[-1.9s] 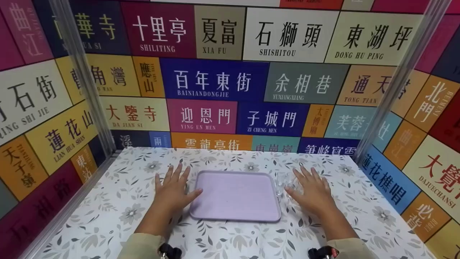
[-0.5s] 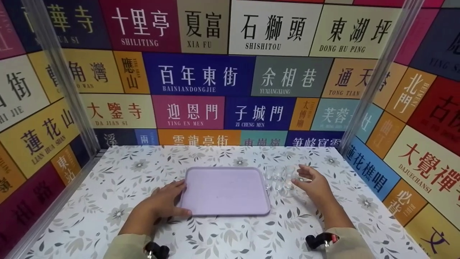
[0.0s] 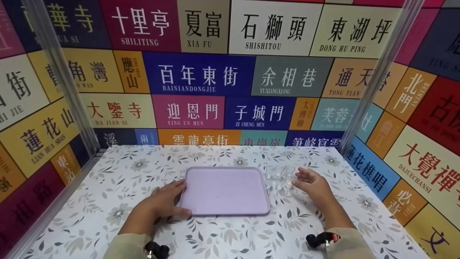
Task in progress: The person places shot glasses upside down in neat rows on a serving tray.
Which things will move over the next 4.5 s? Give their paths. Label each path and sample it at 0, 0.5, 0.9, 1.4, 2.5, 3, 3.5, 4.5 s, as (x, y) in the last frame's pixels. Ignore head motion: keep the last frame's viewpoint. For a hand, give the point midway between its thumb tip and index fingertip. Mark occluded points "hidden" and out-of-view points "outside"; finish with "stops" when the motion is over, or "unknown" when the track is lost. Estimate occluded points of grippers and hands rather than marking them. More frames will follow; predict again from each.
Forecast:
clear shot glass: (290, 185) (290, 184) (290, 183) (290, 183) (291, 168) (271, 164) (240, 166) (205, 176)
right hand: (299, 171) (295, 177) (292, 179) (292, 178) (293, 165) (272, 161) (242, 163) (207, 171)

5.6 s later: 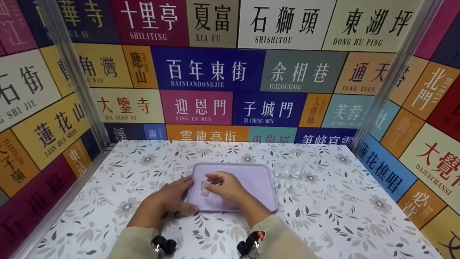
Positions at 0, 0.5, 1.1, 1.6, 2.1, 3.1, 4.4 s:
clear shot glass: (287, 183) (287, 183) (287, 183) (287, 183) (287, 183) (289, 182) (271, 167)
right hand: (211, 177) (232, 168) (263, 160) (286, 158) (293, 161) (291, 181) (274, 163)

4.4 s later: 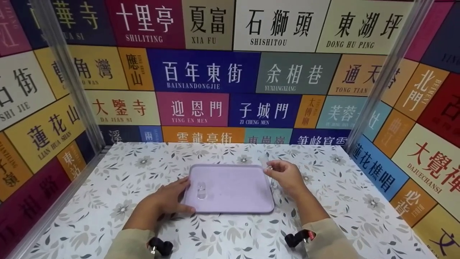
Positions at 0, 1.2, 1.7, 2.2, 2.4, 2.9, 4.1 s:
clear shot glass: (267, 168) (222, 179) (216, 189) stops
right hand: (270, 163) (225, 173) (219, 179) (220, 179) (228, 173) (259, 160) (283, 170)

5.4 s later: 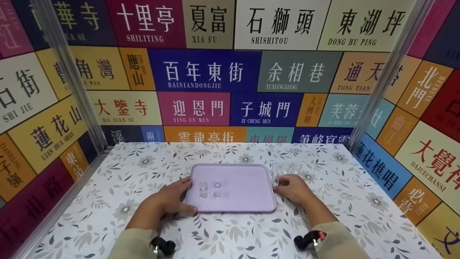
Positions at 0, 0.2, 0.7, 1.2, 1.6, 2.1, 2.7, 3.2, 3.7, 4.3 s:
clear shot glass: (276, 183) (276, 182) (271, 173) (259, 167) (245, 170) (236, 174) (230, 187) stops
right hand: (278, 180) (279, 178) (275, 169) (263, 167) (252, 167) (240, 169) (234, 179) (234, 179) (258, 162) (288, 151)

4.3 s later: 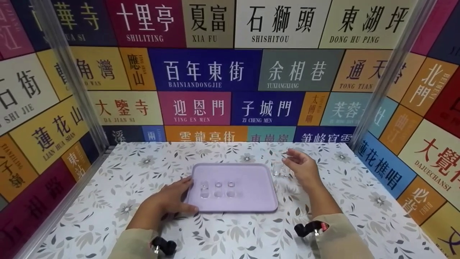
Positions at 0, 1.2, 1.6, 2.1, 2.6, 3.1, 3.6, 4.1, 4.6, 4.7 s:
clear shot glass: hidden (296, 170) (296, 169) (299, 162) (294, 154) (279, 153) (265, 158) (255, 165) (248, 168) (247, 169)
right hand: (289, 151) (299, 167) (300, 167) (303, 160) (297, 152) (282, 153) (268, 158) (261, 161) (252, 163) (252, 163)

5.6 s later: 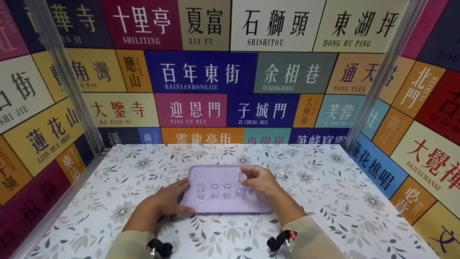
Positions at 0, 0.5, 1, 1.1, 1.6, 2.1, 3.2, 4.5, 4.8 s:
clear shot glass: (241, 180) (238, 189) stops
clear shot glass: (281, 171) (281, 171) (281, 171) (281, 171) (281, 171) (281, 171) (281, 171) (276, 160) (267, 161)
right hand: (246, 172) (242, 179) (259, 163) (264, 161) (283, 154) (290, 156) (285, 169) (277, 159) (269, 161)

